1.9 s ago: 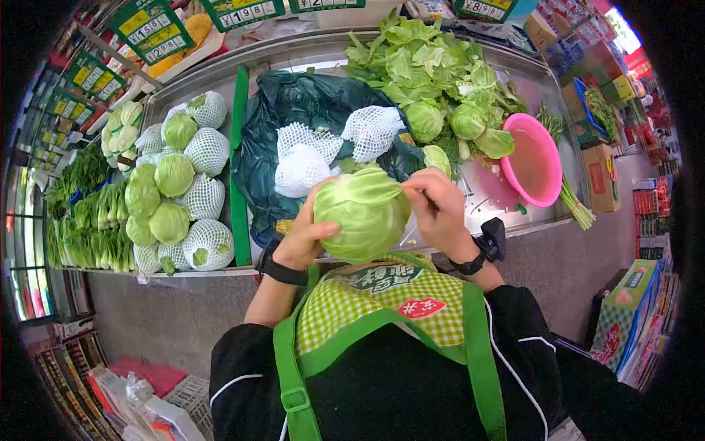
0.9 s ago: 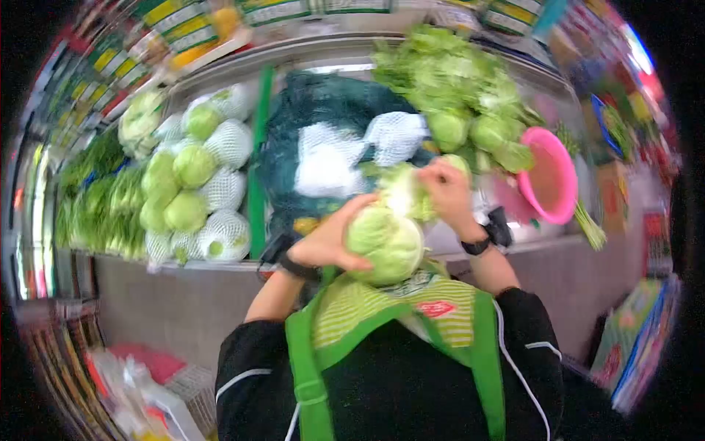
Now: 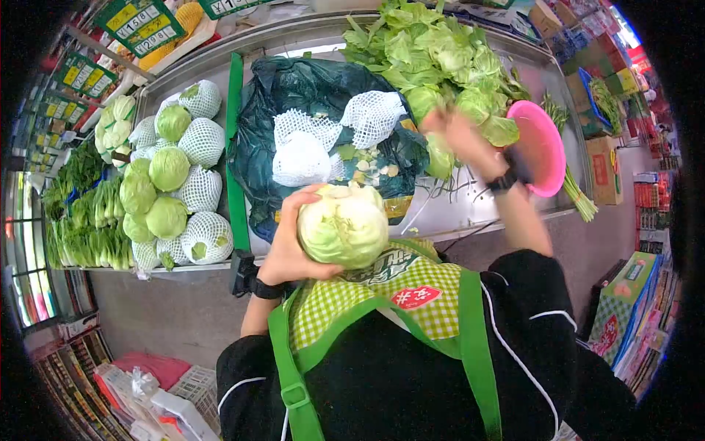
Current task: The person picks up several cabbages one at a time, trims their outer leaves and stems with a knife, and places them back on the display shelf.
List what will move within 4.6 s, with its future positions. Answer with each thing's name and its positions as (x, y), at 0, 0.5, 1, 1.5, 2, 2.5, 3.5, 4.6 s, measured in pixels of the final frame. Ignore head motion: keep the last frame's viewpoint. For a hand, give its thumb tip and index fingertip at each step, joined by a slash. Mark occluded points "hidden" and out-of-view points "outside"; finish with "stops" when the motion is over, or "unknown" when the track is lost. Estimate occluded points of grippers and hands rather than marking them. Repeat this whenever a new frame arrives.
pale green cabbage: (343, 227) (345, 229) (344, 234) (340, 243) (346, 242) (342, 241) (133, 126) (144, 135)
small dark knife: hidden (371, 180) (369, 209) (346, 225) (377, 209) (377, 202) hidden hidden
left hand: (341, 267)/(317, 197) (332, 230)/(329, 191) (344, 248)/(325, 198) (348, 252)/(315, 210) (357, 260)/(325, 211) (351, 262)/(319, 212) (143, 135)/(128, 114) (186, 128)/(185, 121)
right hand: (422, 125)/(428, 123) (367, 190)/(361, 202) (389, 218)/(375, 207) (365, 229)/(375, 231) (392, 214)/(400, 219) (386, 207)/(395, 209) (388, 192)/(393, 198) (427, 157)/(457, 141)

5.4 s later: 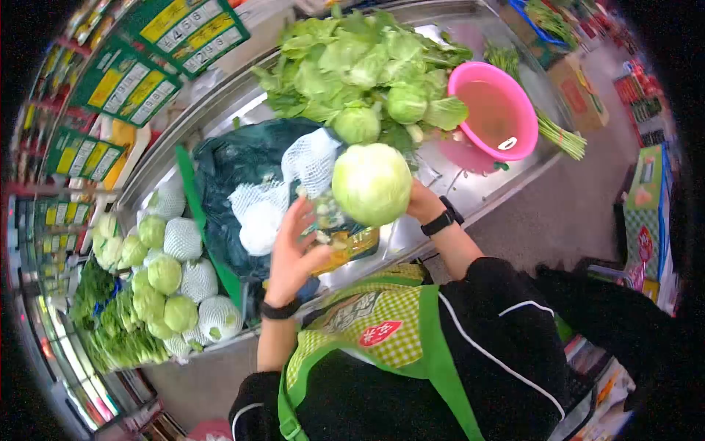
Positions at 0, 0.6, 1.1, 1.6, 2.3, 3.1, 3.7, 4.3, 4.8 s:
smooth green cabbage: (371, 184) (284, 293) (301, 293) (294, 308) (298, 306) (299, 297) (299, 299) (300, 305) (274, 293)
small dark knife: hidden (322, 242) (298, 246) (309, 281) (297, 300) (297, 298) (301, 291) (303, 293) (319, 227)
left hand: (332, 247)/(305, 202) (298, 313)/(252, 271) (299, 317)/(273, 276) (305, 328)/(269, 291) (311, 323)/(275, 289) (309, 319)/(281, 280) (310, 320)/(278, 281) (312, 326)/(274, 290) (234, 285)/(260, 264)
right hand: (388, 191)/(369, 167) (331, 260)/(323, 249) (305, 257)/(296, 258) (320, 283)/(321, 278) (313, 302)/(324, 301) (313, 301)/(325, 298) (315, 292)/(324, 288) (318, 294)/(327, 293) (307, 242)/(304, 237)

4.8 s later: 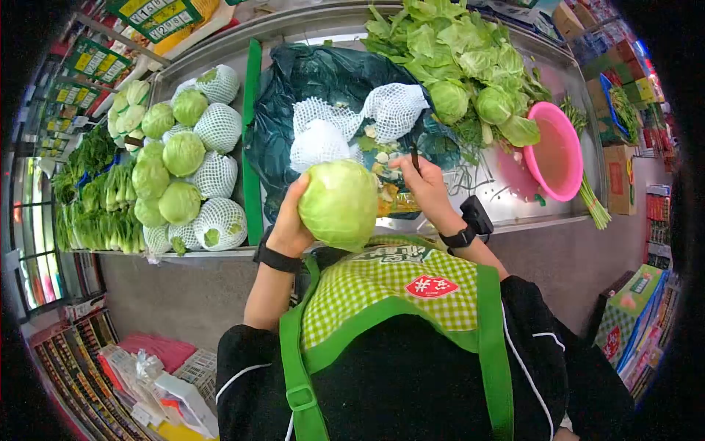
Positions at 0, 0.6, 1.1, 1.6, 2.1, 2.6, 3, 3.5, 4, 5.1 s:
smooth green cabbage: (339, 204) (347, 181) (198, 134) (155, 118) (163, 117) (160, 124) stops
leafy green cabbage: (493, 105) (493, 105) (493, 105) (493, 105) (493, 105) (497, 106) (497, 128) (423, 171) (343, 205) (359, 239)
small dark knife: (415, 159) (390, 155) (414, 192) (430, 172) (497, 125) (495, 134) (492, 145) (484, 168) (417, 171) (406, 199)
left hand: (305, 173)/(335, 168) (315, 179)/(330, 158) (200, 145)/(175, 136) (166, 119)/(141, 127) (166, 115)/(147, 117) (240, 193)/(237, 190) (310, 166)/(308, 158) (392, 152)/(418, 126) (319, 225)/(319, 162) (357, 268)/(334, 202)
right hand: (400, 166)/(392, 162) (377, 163)/(361, 170) (406, 169)/(393, 179) (421, 171)/(410, 178) (482, 117)/(485, 124) (501, 97)/(511, 118) (514, 140)/(496, 135) (459, 214)/(453, 126) (430, 187)/(423, 176) (417, 205)/(425, 210)

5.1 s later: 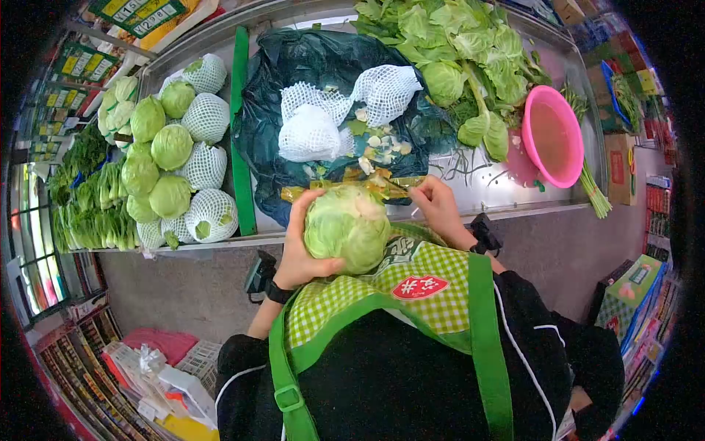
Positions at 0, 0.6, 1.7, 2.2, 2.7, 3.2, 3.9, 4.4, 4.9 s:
leafy green cabbage: (346, 229) (347, 232) (358, 220) (324, 198) (347, 168) (321, 181) (335, 182) (316, 170) (316, 170)
small dark knife: (398, 185) (379, 183) (368, 153) (412, 125) (403, 135) (412, 159) (411, 155) (372, 168) (377, 165)
left hand: (344, 261)/(319, 191) (341, 264)/(315, 194) (365, 254)/(331, 184) (283, 192)/(301, 163) (300, 184)/(320, 155) (257, 189)/(310, 156) (331, 241)/(290, 161) (337, 211)/(271, 158) (337, 208)/(271, 159)
right hand: (410, 192)/(418, 197) (391, 188)/(399, 192) (361, 205)/(363, 180) (394, 131)/(388, 125) (386, 139)/(360, 143) (380, 168)/(375, 156) (381, 188)/(382, 141) (371, 189)/(377, 185) (365, 169)/(373, 152)

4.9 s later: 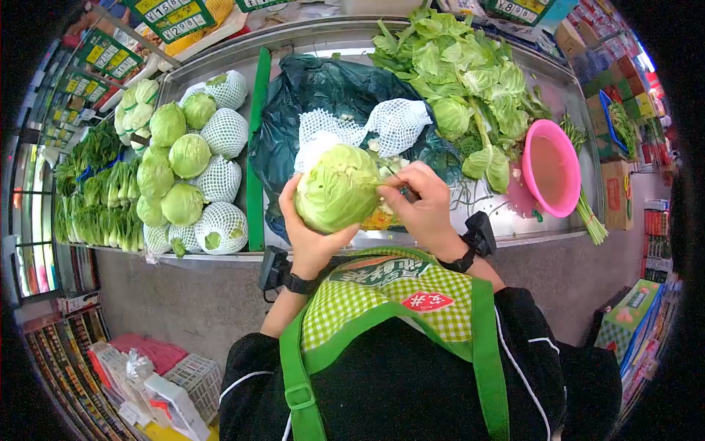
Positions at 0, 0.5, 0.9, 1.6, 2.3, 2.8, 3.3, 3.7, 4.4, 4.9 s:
leafy green cabbage: (339, 190) (354, 207) (357, 219) (348, 221) (343, 206) (336, 202) (339, 208) (346, 217) (351, 232) (351, 228)
small dark knife: (394, 189) (377, 135) (398, 119) hidden hidden (428, 136) (391, 158) (379, 166) (390, 136) (395, 149)
left hand: (357, 225)/(299, 175) (360, 238)/(335, 184) (356, 259)/(334, 187) (340, 254)/(325, 189) (353, 242)/(311, 185) (325, 231)/(300, 183) (339, 239)/(308, 184) (343, 252)/(316, 189) (328, 271)/(325, 192) (328, 265)/(325, 188)
right hand: (383, 192)/(392, 177) (379, 160)/(381, 174) (382, 149)/(375, 126) (371, 208)/(357, 188) (372, 201)/(377, 184) (415, 156)/(415, 159) (371, 168)/(372, 152) (367, 186)/(369, 176) (384, 155)/(383, 157) (373, 174)/(375, 169)

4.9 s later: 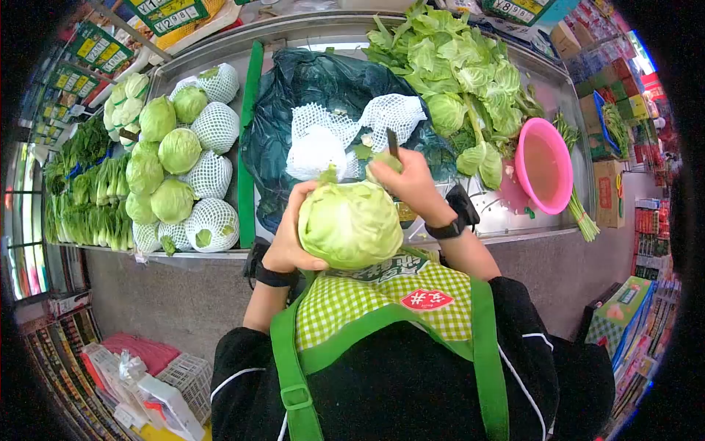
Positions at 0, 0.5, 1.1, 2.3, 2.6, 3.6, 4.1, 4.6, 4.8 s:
leafy green cabbage: (350, 225) (353, 221) (359, 226) (334, 168) (328, 172) (338, 207) (334, 204) (318, 175) (328, 165)
small dark knife: (393, 144) (377, 150) (355, 157) (400, 157) (412, 157) (438, 127) (445, 130) (453, 134) (457, 136)
large pale cabbage leaf: hidden hidden hidden hidden hidden (395, 153) (374, 122) (469, 72) (470, 70)
left hand: (327, 264)/(322, 183) (355, 260)/(332, 188) (347, 264)/(335, 183) (326, 199)/(313, 160) (286, 184)/(323, 159) (295, 217)/(331, 183) (295, 192)/(340, 177) (289, 180)/(348, 167) (288, 174)/(346, 156)
right hand: (371, 170)/(373, 164) (363, 184)/(369, 179) (353, 182)/(347, 177) (388, 147)/(359, 148) (377, 173)/(387, 165) (428, 126)/(425, 137) (371, 159)/(360, 166) (495, 97)/(489, 114) (443, 136)/(441, 136)

